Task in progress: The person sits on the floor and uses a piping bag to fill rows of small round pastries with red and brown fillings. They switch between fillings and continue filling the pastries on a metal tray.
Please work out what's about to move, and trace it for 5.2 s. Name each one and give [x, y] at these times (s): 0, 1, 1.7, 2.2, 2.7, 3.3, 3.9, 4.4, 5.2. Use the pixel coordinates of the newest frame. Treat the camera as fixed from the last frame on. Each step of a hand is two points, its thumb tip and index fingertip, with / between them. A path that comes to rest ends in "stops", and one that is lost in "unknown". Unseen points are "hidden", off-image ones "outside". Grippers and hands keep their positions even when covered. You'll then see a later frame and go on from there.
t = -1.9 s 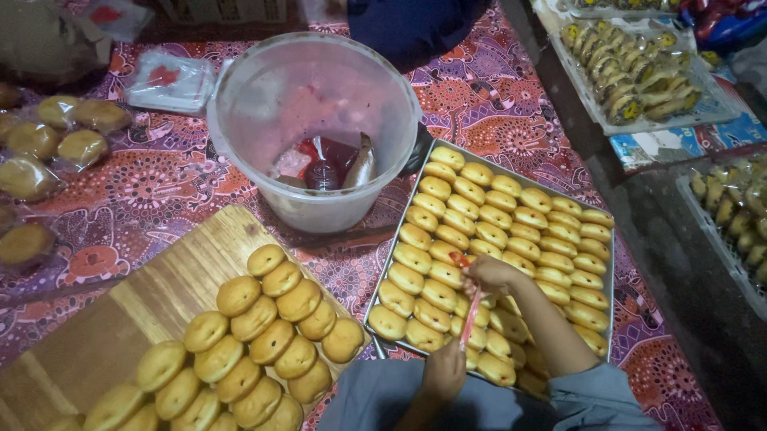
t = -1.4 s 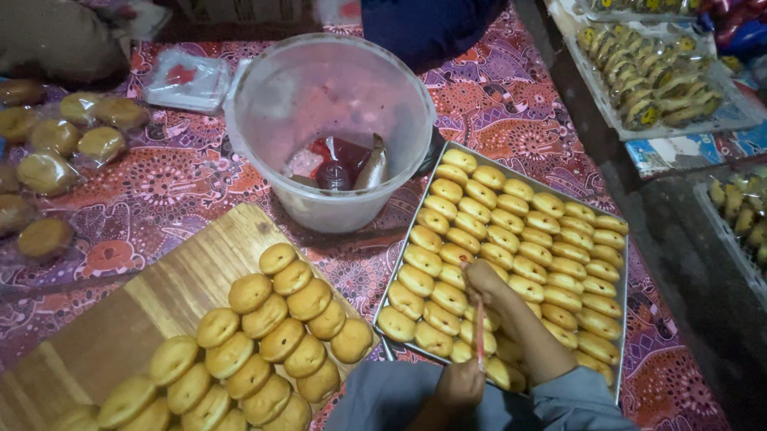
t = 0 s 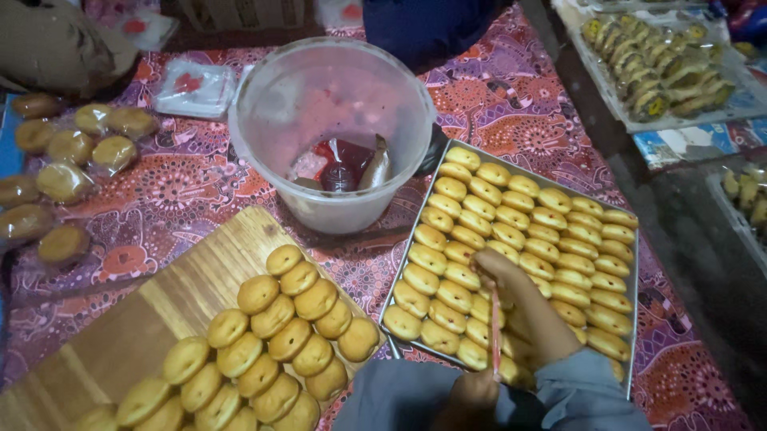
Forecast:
full red piping bag: [339, 175] [339, 175] [339, 175] [339, 175] [339, 175] [339, 175] [339, 175] [365, 173] outside
black-handled scissors: hidden hidden [385, 381] hidden hidden [483, 389] [430, 250] [417, 262] [477, 382]
translucent plastic bucket: [332, 134] [332, 134] [332, 134] [332, 134] [332, 134] [335, 139] [350, 198] [341, 203] [353, 169]
left hand: [493, 378]/[493, 378] outside outside outside outside [363, 205]/[343, 170] [365, 225]/[359, 215] [358, 182]/[349, 167] [344, 407]/[331, 370]
right hand: [473, 263]/[474, 269] [438, 390]/[437, 392] [432, 402]/[433, 390] [481, 420]/[482, 401] outside/[484, 407] [481, 406]/[490, 373] [419, 252]/[444, 234] [405, 260]/[430, 241] [462, 404]/[432, 356]

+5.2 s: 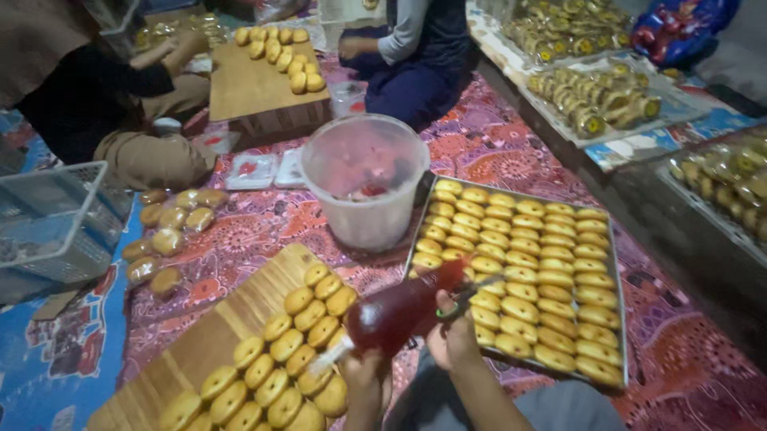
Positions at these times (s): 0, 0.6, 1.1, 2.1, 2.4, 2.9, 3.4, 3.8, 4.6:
full red piping bag: [398, 311] outside outside outside outside outside outside outside [493, 242]
black-handled scissors: [465, 296] outside outside outside outside outside outside outside hidden
left hand: [379, 338]/[368, 319] outside outside outside outside/[475, 425] outside outside outside/[468, 429] [508, 309]/[488, 297]
right hand: [448, 293]/[429, 274] outside/[535, 418] outside outside [600, 430]/outside [570, 407]/[574, 403] outside outside/[453, 416] [486, 265]/[483, 261]

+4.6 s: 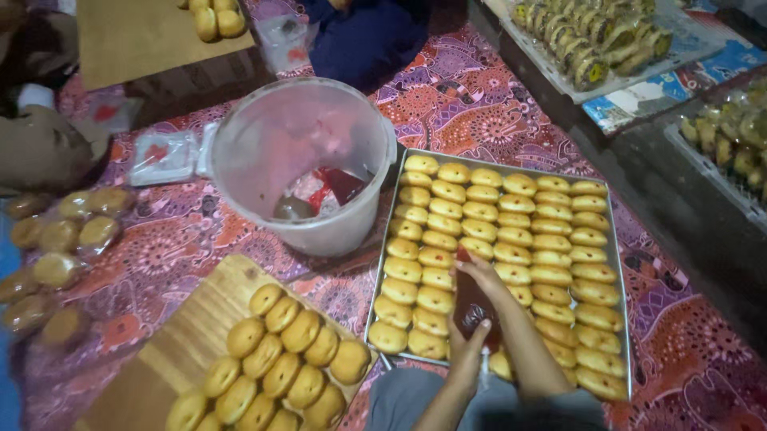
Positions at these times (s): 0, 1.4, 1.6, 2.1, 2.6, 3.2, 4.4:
full red piping bag: [473, 305] [496, 268] [497, 266] [498, 261] [491, 268] [493, 275] [500, 257]
left hand: [488, 324]/[464, 304] [521, 321]/[528, 303] [521, 318]/[530, 305] [520, 312]/[528, 307] [518, 307]/[524, 305] [525, 316]/[523, 314] [508, 290]/[514, 282]
right hand: [458, 264]/[454, 258] [459, 260]/[460, 260] [459, 257]/[465, 259] [459, 250]/[467, 255] [451, 253]/[455, 249] [453, 245]/[468, 251] [466, 235]/[462, 232]

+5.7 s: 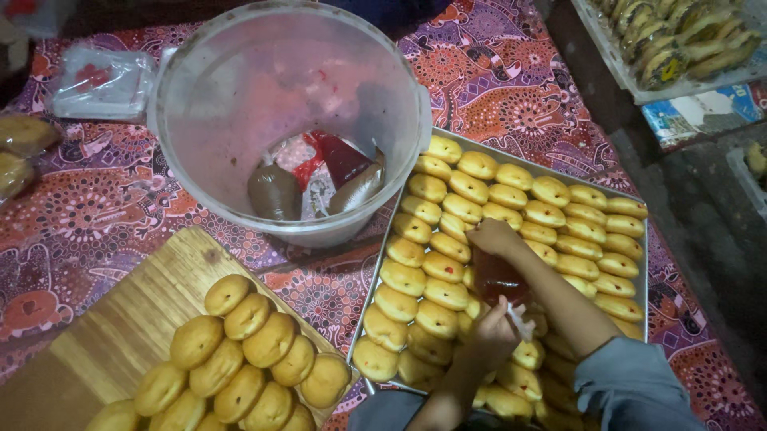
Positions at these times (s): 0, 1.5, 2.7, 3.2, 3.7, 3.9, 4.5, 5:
full red piping bag: [496, 274] [494, 261] [488, 257] [499, 251] [495, 243] [503, 239] [508, 237] [497, 233]
left hand: [497, 299]/[511, 289] [479, 285]/[497, 270] [476, 285]/[483, 287] [487, 287]/[488, 267] [495, 256]/[488, 247] [503, 255]/[497, 249] [500, 251]/[495, 242] [490, 249]/[477, 230]
right hand: [468, 233]/[480, 236] [480, 223]/[487, 225] [482, 218]/[480, 211] [482, 231]/[485, 222] [479, 216]/[482, 195] [485, 211]/[493, 188] [479, 211]/[480, 206] [472, 199]/[485, 205]

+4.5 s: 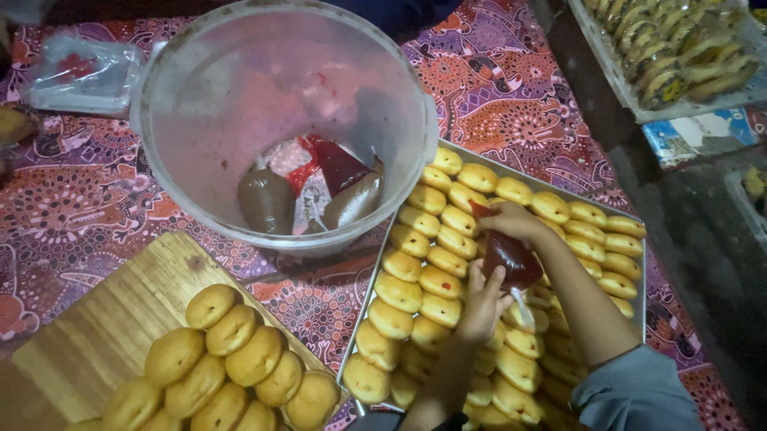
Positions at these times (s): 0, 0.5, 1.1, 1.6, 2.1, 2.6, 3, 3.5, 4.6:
full red piping bag: [508, 254] [497, 250] [508, 249] [511, 243] [506, 238] [498, 228] [498, 228] [508, 231] [318, 284]
left hand: [500, 269]/[494, 259] [490, 267]/[477, 246] [490, 267]/[488, 246] [496, 271]/[489, 241] [486, 267]/[483, 241] [484, 267]/[478, 246] [483, 268]/[479, 248] [484, 269]/[486, 248] [334, 342]/[301, 314]
right hand: [479, 226]/[480, 221] [471, 212]/[484, 220] [482, 210]/[485, 221] [493, 216]/[493, 201] [490, 210]/[490, 209] [489, 186]/[498, 198] [495, 187]/[495, 195] [508, 188]/[502, 191] [323, 274]/[335, 263]

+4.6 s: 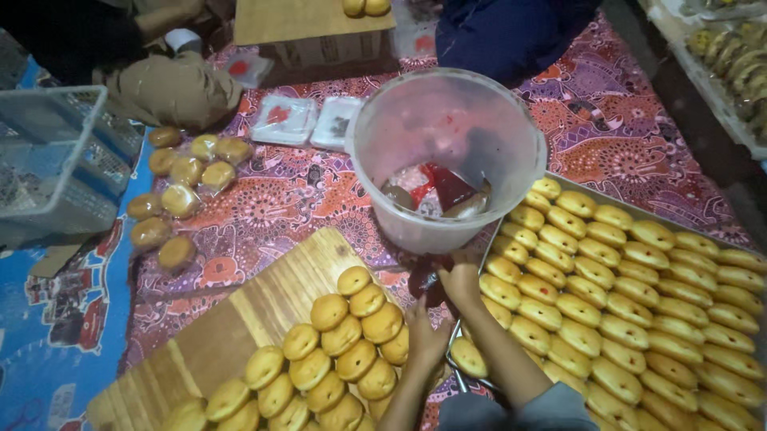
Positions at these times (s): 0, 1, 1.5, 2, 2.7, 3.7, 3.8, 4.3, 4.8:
left hand: [448, 318]/[421, 292] outside outside outside outside outside outside outside outside
right hand: [439, 264]/[448, 257] outside outside outside outside outside outside outside outside

